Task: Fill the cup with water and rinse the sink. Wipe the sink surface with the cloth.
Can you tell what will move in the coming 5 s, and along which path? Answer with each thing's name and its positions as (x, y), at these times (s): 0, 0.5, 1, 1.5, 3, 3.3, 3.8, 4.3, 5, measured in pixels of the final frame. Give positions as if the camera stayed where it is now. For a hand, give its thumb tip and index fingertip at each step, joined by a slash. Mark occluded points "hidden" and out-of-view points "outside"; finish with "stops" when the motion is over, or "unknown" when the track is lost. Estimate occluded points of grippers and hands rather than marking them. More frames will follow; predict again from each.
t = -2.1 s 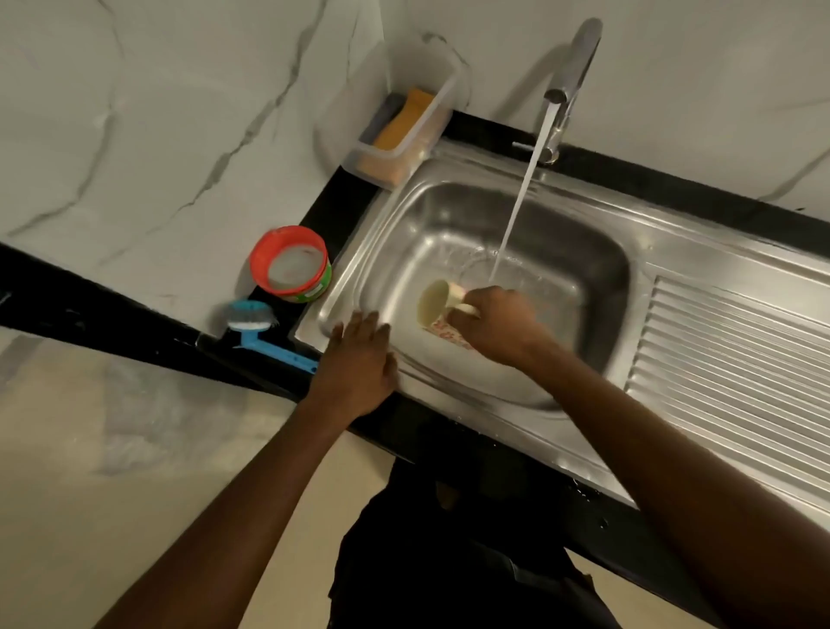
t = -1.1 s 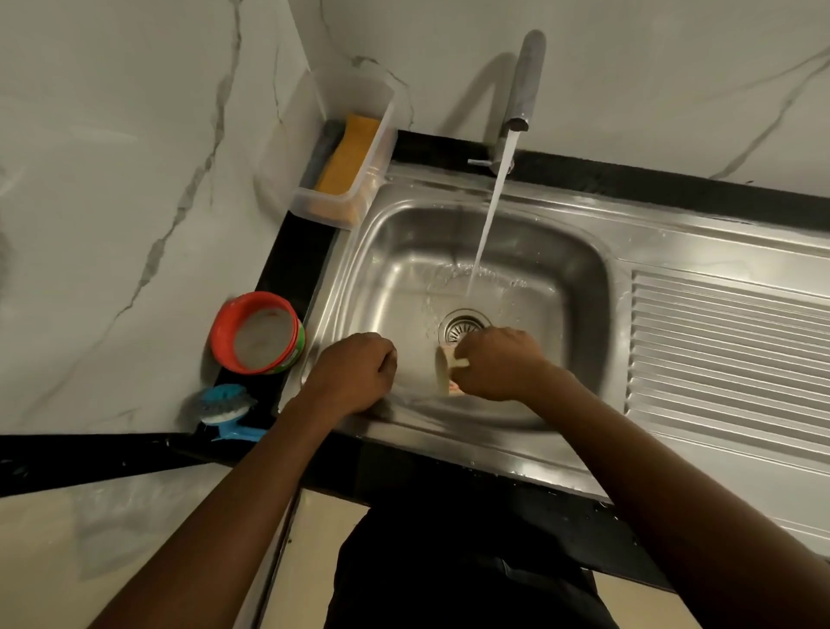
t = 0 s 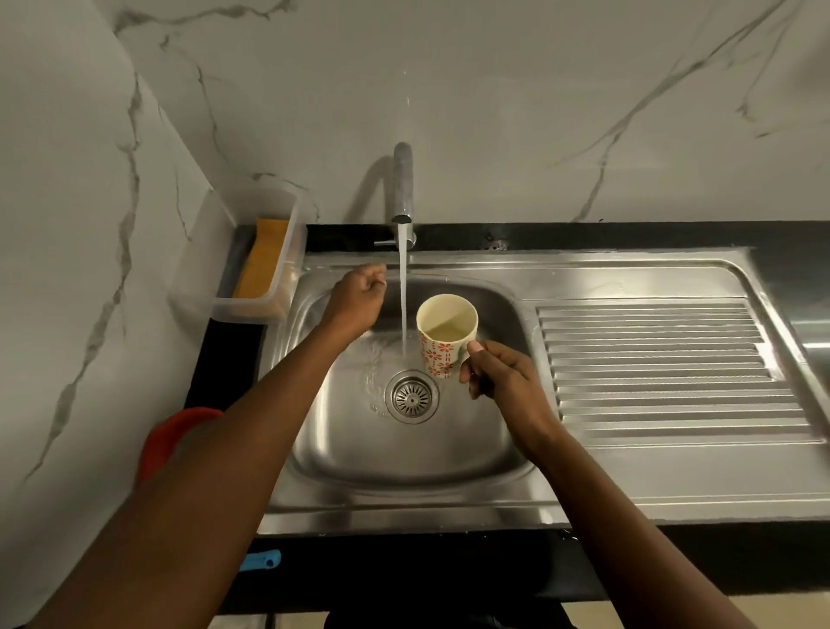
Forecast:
cream mug with red flowers: (446, 333) (442, 323) (446, 324) (406, 307) (212, 345) (209, 338) (210, 336) (195, 347) (195, 347)
orange cloth: (261, 258) (261, 258) (261, 258) (261, 258) (261, 258) (261, 258) (258, 282) (204, 206) (362, 236)
left hand: (382, 281)/(385, 270) (381, 255)/(376, 243) (391, 260)/(395, 229) (350, 295)/(360, 294) (183, 371)/(197, 363) (200, 348)/(213, 345) (201, 335)/(211, 333) (226, 320)/(234, 320) (268, 286)/(262, 275)
right hand: (475, 344)/(464, 377) (471, 336)/(457, 367) (475, 338)/(462, 369) (434, 324)/(427, 358) (217, 323)/(235, 329) (246, 266)/(213, 265) (268, 283)/(233, 281) (221, 192)/(231, 192) (368, 273)/(368, 234)

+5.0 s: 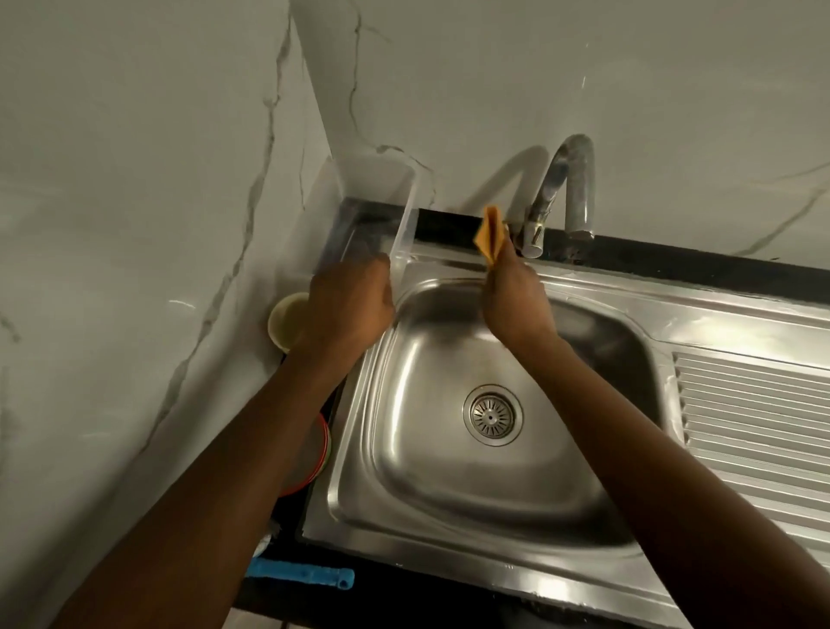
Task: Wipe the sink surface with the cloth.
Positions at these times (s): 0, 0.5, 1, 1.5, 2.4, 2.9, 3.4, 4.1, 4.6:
orange cloth: (490, 236) (460, 281) (386, 399) (458, 284) (615, 293) (588, 262) (550, 252) (785, 290) outside
left hand: (386, 280)/(381, 265) (387, 260)/(383, 245) (387, 281)/(382, 269) (396, 297)/(392, 235) (478, 351)/(487, 329) (503, 374)/(511, 352) (542, 389)/(544, 370) (618, 392)/(623, 375) (701, 405)/(698, 388)
right hand: (491, 281)/(498, 236) (389, 282)/(395, 246) (403, 393)/(384, 373) (455, 275)/(467, 205) (618, 328)/(616, 285) (615, 278)/(616, 228) (532, 286)/(548, 237) (773, 314)/(791, 277) outside

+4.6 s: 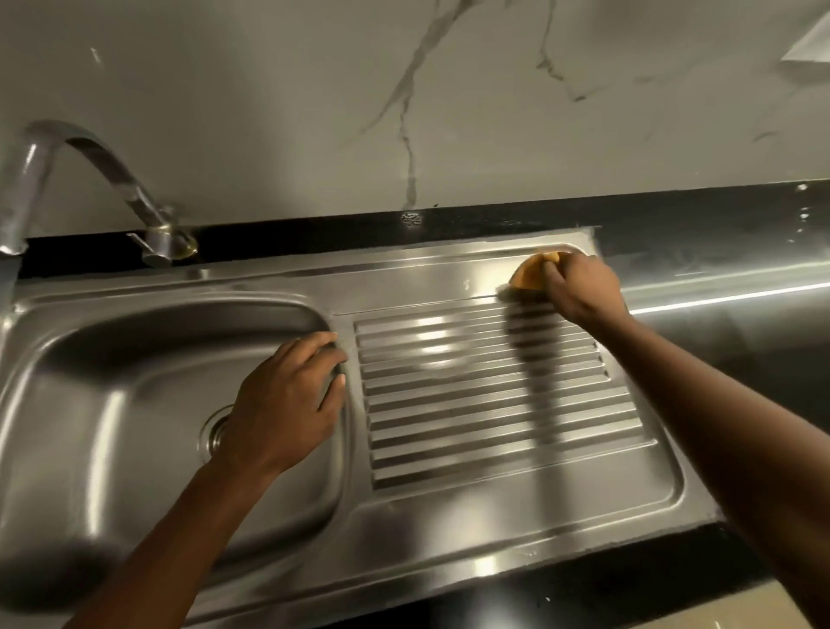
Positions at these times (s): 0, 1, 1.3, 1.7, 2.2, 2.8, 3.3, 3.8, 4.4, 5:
orange cloth: (534, 271) (570, 251) (594, 286) (635, 376) (695, 514) (433, 618) outside (657, 480) (387, 515) (641, 431)
left hand: (335, 376)/(341, 358) (376, 383)/(379, 359) (397, 400)/(402, 382) (432, 454)/(434, 431) (439, 533)/(445, 507) outside/(337, 595) outside/(286, 623) (342, 582)/(351, 545) (398, 495)/(404, 465) (447, 464)/(453, 441)
right hand: (548, 257)/(550, 270) (561, 279)/(564, 238) (587, 314)/(585, 273) (634, 414)/(626, 362) (690, 554)/(682, 492) outside/(427, 592) outside (636, 498)/(660, 453) (353, 585)/(351, 513) (617, 448)/(644, 416)

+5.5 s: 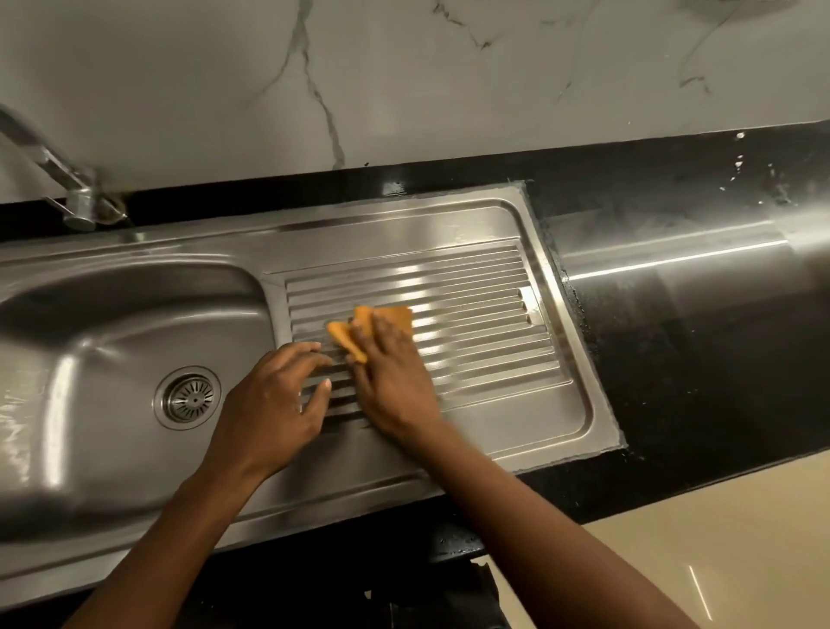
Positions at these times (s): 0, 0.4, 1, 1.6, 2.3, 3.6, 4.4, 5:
orange cloth: (368, 328) (423, 295) (505, 299) (313, 325) (482, 212) (465, 196) (156, 249) (304, 214)
left hand: (326, 383)/(331, 366) (302, 376)/(301, 343) (299, 386)/(302, 359) (248, 381)/(258, 359) (247, 385)/(252, 345) (219, 397)/(224, 365) (120, 438)/(135, 401) (61, 460)/(79, 422)
right hand: (352, 357)/(355, 321) (452, 267)/(436, 280) (508, 306)/(511, 266) (282, 358)/(308, 306) (479, 220)/(487, 195) (462, 207)/(466, 209) (147, 281)/(158, 255) (298, 225)/(302, 235)

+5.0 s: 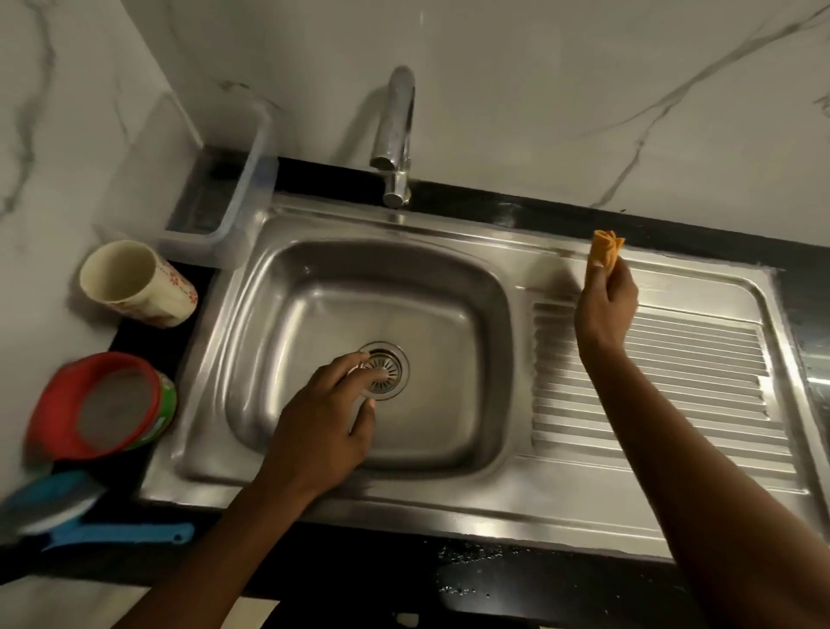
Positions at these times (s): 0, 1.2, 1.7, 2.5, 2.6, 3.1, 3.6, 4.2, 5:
orange cloth: (606, 250) (233, 317) (219, 447) (357, 341) (327, 304) (254, 371) (407, 461) (482, 356) (480, 383)
left hand: (369, 407)/(380, 376) (222, 437)/(238, 415) (186, 443)/(200, 420) (182, 436)/(207, 411) (196, 435)/(223, 408) (215, 440)/(239, 411) (232, 438)/(255, 411) (268, 437)/(294, 412) (296, 418)/(324, 400)
right hand: (602, 260)/(585, 266) (234, 350)/(229, 313) (238, 469)/(216, 446) (366, 344)/(355, 343) (333, 309)/(330, 307) (251, 414)/(259, 372) (418, 445)/(408, 467) (496, 372)/(502, 358) (490, 396)/(500, 386)

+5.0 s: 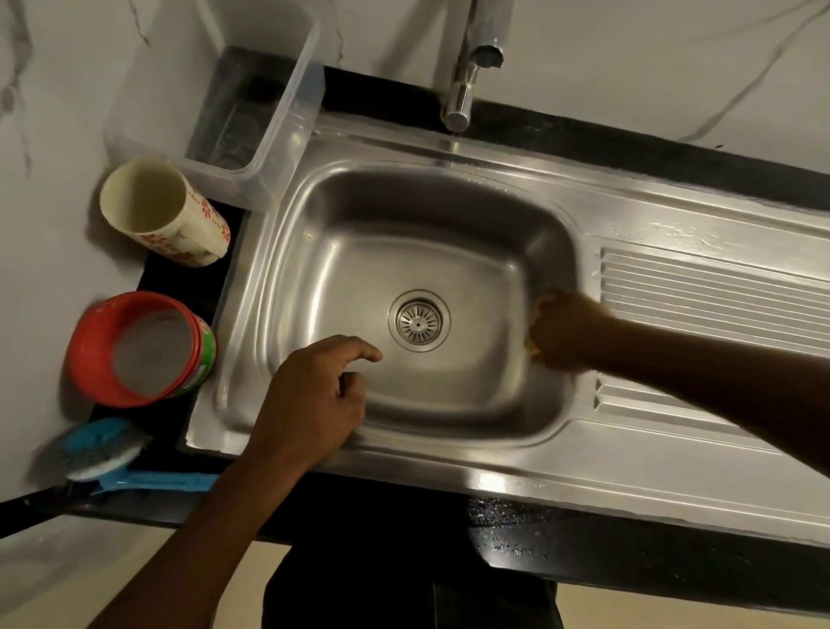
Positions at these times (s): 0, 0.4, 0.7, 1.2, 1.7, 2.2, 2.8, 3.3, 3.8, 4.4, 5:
orange cloth: (534, 340) (488, 224) (477, 235) (460, 252) (497, 336) (328, 326) (367, 243) (361, 375) (400, 343) (288, 296) (301, 281)
left hand: (349, 372)/(379, 354) (333, 379)/(362, 358) (326, 386)/(353, 362) (327, 393)/(352, 367) (331, 395)/(358, 373) (324, 395)/(348, 374) (303, 399)/(327, 376) (303, 390)/(328, 368) (306, 370)/(334, 342) (280, 296)/(292, 293) (303, 290)/(301, 272)
right hand: (546, 355)/(556, 344) (537, 212)/(496, 209) unknown

